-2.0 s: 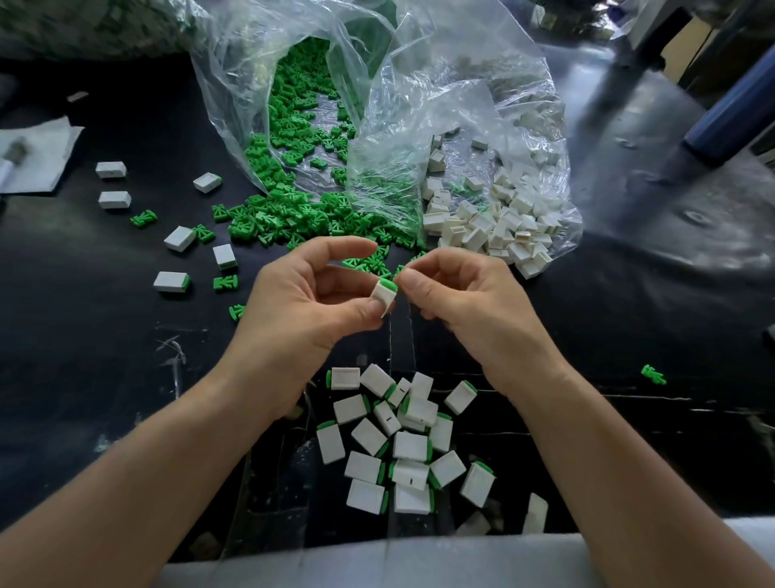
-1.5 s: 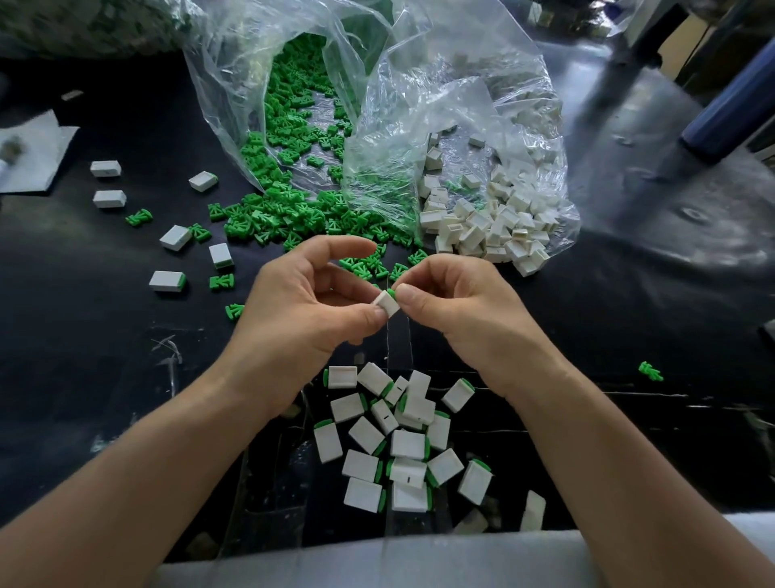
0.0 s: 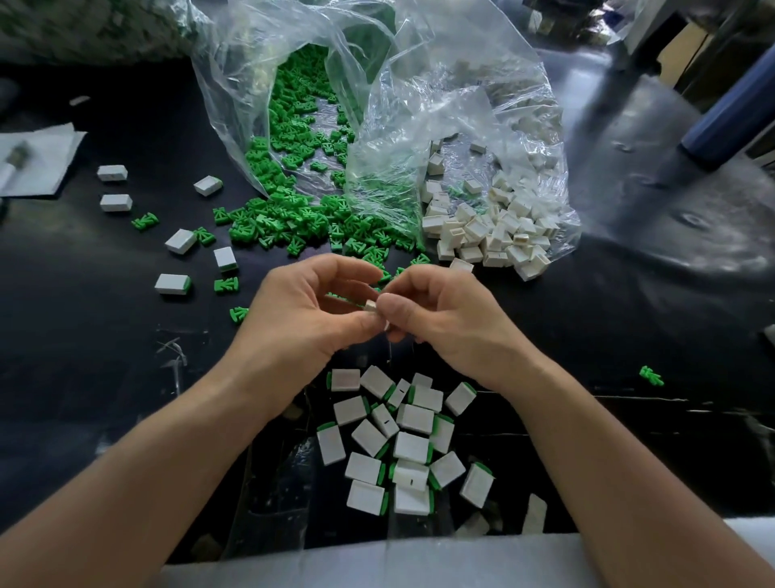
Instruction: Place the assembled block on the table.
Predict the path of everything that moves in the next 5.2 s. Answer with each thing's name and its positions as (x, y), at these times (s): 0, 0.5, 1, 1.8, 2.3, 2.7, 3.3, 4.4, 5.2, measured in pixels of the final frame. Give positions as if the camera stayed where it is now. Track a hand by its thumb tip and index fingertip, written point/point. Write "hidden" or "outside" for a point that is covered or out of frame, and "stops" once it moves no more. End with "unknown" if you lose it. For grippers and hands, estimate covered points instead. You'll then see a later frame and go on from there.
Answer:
white plastic block: (377, 310) (360, 300) (371, 295) (362, 293) (376, 296) (377, 298) (378, 323) (383, 291) (384, 291)
green plastic clip: hidden (400, 282) (424, 301) (398, 275) (390, 291) (388, 291) (388, 317) (397, 280) (397, 282)
left hand: (391, 319)/(391, 273) (368, 307)/(376, 271) (384, 305)/(388, 286) (373, 299)/(382, 280) (390, 300)/(384, 281) (392, 304)/(384, 273) (390, 326)/(397, 260) (392, 295)/(390, 238) (399, 291)/(386, 228)
right hand: (366, 299)/(373, 309) (397, 285)/(384, 252) (405, 299)/(402, 292) (397, 274)/(399, 261) (388, 289)/(387, 280) (387, 285)/(390, 312) (387, 314)/(411, 331) (404, 255)/(359, 332) (404, 260)/(373, 318)

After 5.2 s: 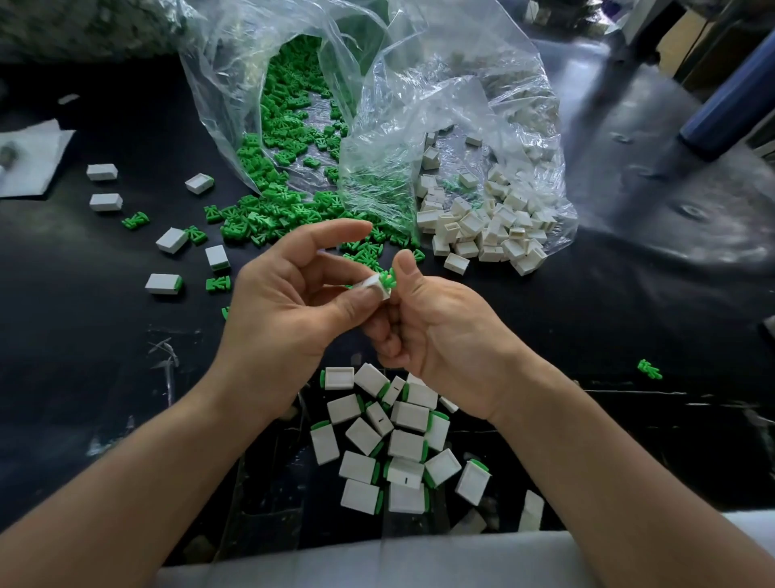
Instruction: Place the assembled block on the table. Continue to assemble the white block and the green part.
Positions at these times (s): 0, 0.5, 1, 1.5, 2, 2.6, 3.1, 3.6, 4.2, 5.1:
white plastic block: (374, 287) (376, 292) (380, 289) (380, 294) (377, 304) (370, 303) (383, 302) (376, 294) (376, 307) (387, 401)
green plastic clip: (387, 279) (391, 287) (392, 285) (384, 286) hidden hidden (390, 285) (382, 284) (385, 300) (402, 411)
white plastic block: (455, 263) (455, 263) (455, 263) (455, 263) (455, 263) (455, 263) (455, 263) hidden hidden (435, 268)
left hand: (389, 287)/(376, 224) (389, 298)/(385, 231) (393, 290)/(376, 215) (379, 290)/(385, 234) (381, 300)/(389, 242) (376, 302)/(378, 229) (399, 297)/(378, 229) (387, 306)/(375, 236) (385, 319)/(382, 250) (376, 292)/(380, 270)
right hand: (394, 256)/(364, 315) (384, 249)/(364, 313) (379, 249)/(325, 308) (385, 253)/(362, 317) (371, 263)/(371, 332) (366, 266)/(344, 305) (404, 244)/(364, 337) (378, 276)/(376, 281) (387, 277)/(388, 291) (431, 268)/(432, 255)

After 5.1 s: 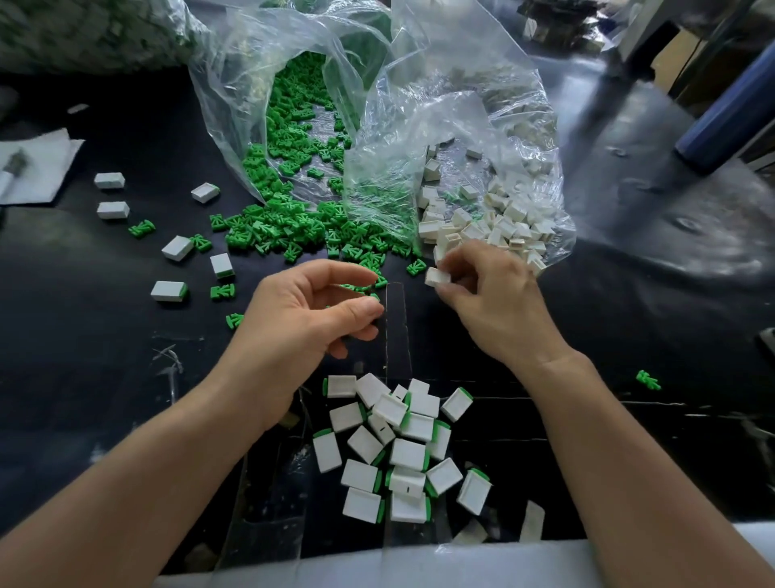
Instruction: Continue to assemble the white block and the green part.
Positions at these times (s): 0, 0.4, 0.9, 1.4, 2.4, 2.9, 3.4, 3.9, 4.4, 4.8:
white plastic block: (437, 278) (379, 309) (367, 308) (366, 303) (370, 307) (371, 328) (382, 301) (383, 301) (377, 319) (376, 323)
green plastic clip: (415, 267) (417, 282) (418, 296) (403, 299) (381, 303) (381, 325) (394, 294) (391, 295) (376, 307) hidden
left hand: (380, 301)/(384, 280) (379, 309)/(377, 273) (374, 309)/(377, 273) (379, 308)/(377, 273) (383, 316)/(378, 270) (387, 342)/(389, 273) (389, 314)/(385, 258) (388, 308)/(385, 255) (374, 318)/(387, 272) (374, 322)/(386, 274)
right hand: (433, 277)/(434, 265) (367, 311)/(369, 291) (418, 282)/(409, 251) (399, 292)/(407, 290) (379, 300)/(381, 321) (377, 322)/(390, 342) (398, 263)/(353, 334) (390, 265)/(350, 337) (380, 277)/(349, 344) (375, 282)/(351, 345)

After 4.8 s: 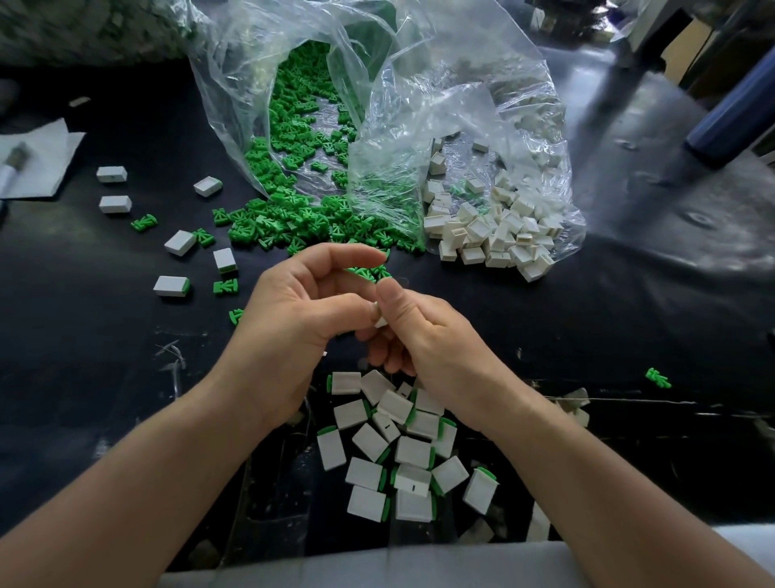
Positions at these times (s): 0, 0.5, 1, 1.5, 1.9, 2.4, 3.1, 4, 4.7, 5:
white plastic block: (380, 319) (379, 314) (385, 315) (391, 315) (457, 458) stops
green plastic clip: hidden hidden hidden (401, 300) (446, 443) stops
white plastic block: (473, 255) (473, 255) (473, 255) (473, 255) (468, 266) (463, 275) (373, 310) (361, 290) (374, 301) (375, 298)
left hand: (379, 318)/(391, 269) (384, 318)/(395, 267) (385, 320)/(396, 270) (411, 318)/(397, 267) (403, 305)/(409, 288) (381, 292)/(389, 281) (378, 301)/(377, 281) (373, 300)/(376, 276) (389, 312)/(389, 283) (388, 306)/(386, 275)
right hand: (380, 277)/(355, 342) (379, 277)/(363, 324) (377, 275)/(367, 329) (422, 236)/(408, 310) (437, 259)/(434, 254) (461, 270)/(468, 258) (362, 318)/(375, 296) (398, 277)/(404, 279) (385, 288)/(389, 289) (386, 283)/(389, 315)

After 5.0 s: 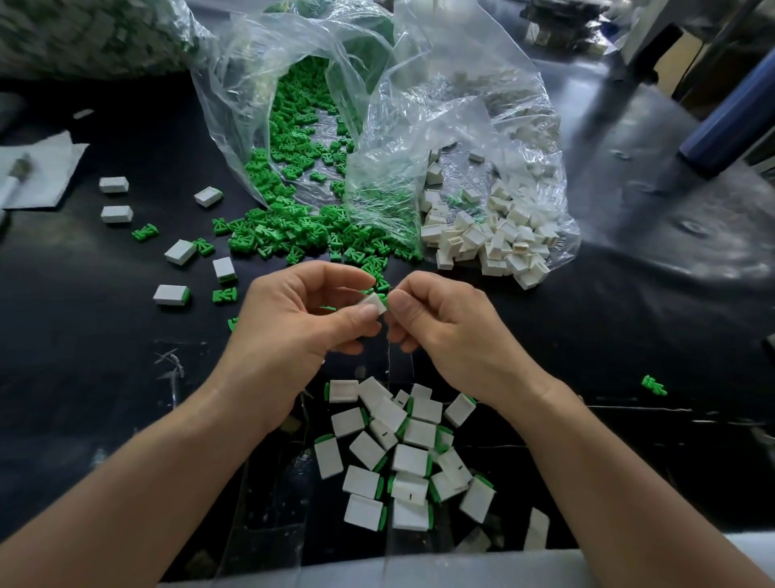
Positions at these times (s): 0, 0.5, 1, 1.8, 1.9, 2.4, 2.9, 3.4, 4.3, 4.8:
white plastic block: (372, 307) (373, 330) (371, 347) (382, 312) (383, 311) (383, 312) (383, 318) (389, 306) (376, 306) (383, 313)
green plastic clip: (383, 299) (382, 326) (380, 344) (397, 307) (397, 307) (396, 310) (394, 315) (398, 303) (386, 303) (394, 308)
left hand: (385, 315)/(383, 284) (388, 338)/(391, 290) (383, 354)/(400, 294) (391, 325)/(397, 272) (394, 325)/(396, 271) (394, 325)/(396, 271) (394, 332)/(401, 272) (404, 322)/(399, 256) (395, 317)/(386, 274) (400, 325)/(396, 284)
right hand: (384, 292)/(387, 323) (385, 321)/(399, 341) (379, 336)/(396, 349) (397, 270)/(363, 338) (397, 270)/(363, 332) (392, 269)/(369, 331) (384, 273)/(378, 340) (400, 259)/(380, 330) (380, 305)/(385, 308) (401, 286)/(407, 293)

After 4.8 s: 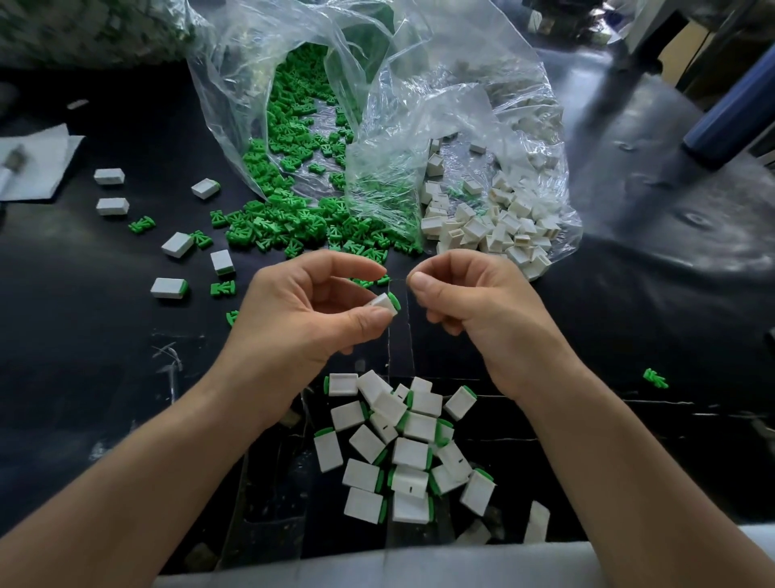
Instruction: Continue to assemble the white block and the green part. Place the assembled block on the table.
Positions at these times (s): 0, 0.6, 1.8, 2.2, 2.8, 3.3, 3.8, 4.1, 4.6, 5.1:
white plastic block: (383, 306) (484, 446) stops
green plastic clip: (394, 301) (466, 448) stops
white plastic block: hidden (495, 257) (409, 288) (358, 296) (346, 280) (350, 284) (371, 293) (357, 292) (368, 297) (365, 296)
green plastic clip: hidden hidden hidden hidden (369, 314) (390, 302) (400, 280) (392, 280) (388, 287) (385, 293)
left hand: (400, 318)/(396, 276) (405, 322)/(410, 307) (384, 309)/(383, 279) (367, 292)/(366, 269) (353, 289)/(360, 261) (360, 293)/(365, 270) (379, 293)/(371, 285) (368, 302)/(376, 278) (375, 305)/(369, 278) (373, 305)/(378, 283)
right hand: (400, 278)/(407, 285) (477, 251)/(477, 236) (408, 280)/(396, 270) (379, 289)/(371, 289) (369, 324)/(349, 287) (390, 293)/(379, 284) (383, 293)/(385, 276) (386, 289)/(377, 268) (387, 284)/(384, 277) (384, 292)/(380, 284)

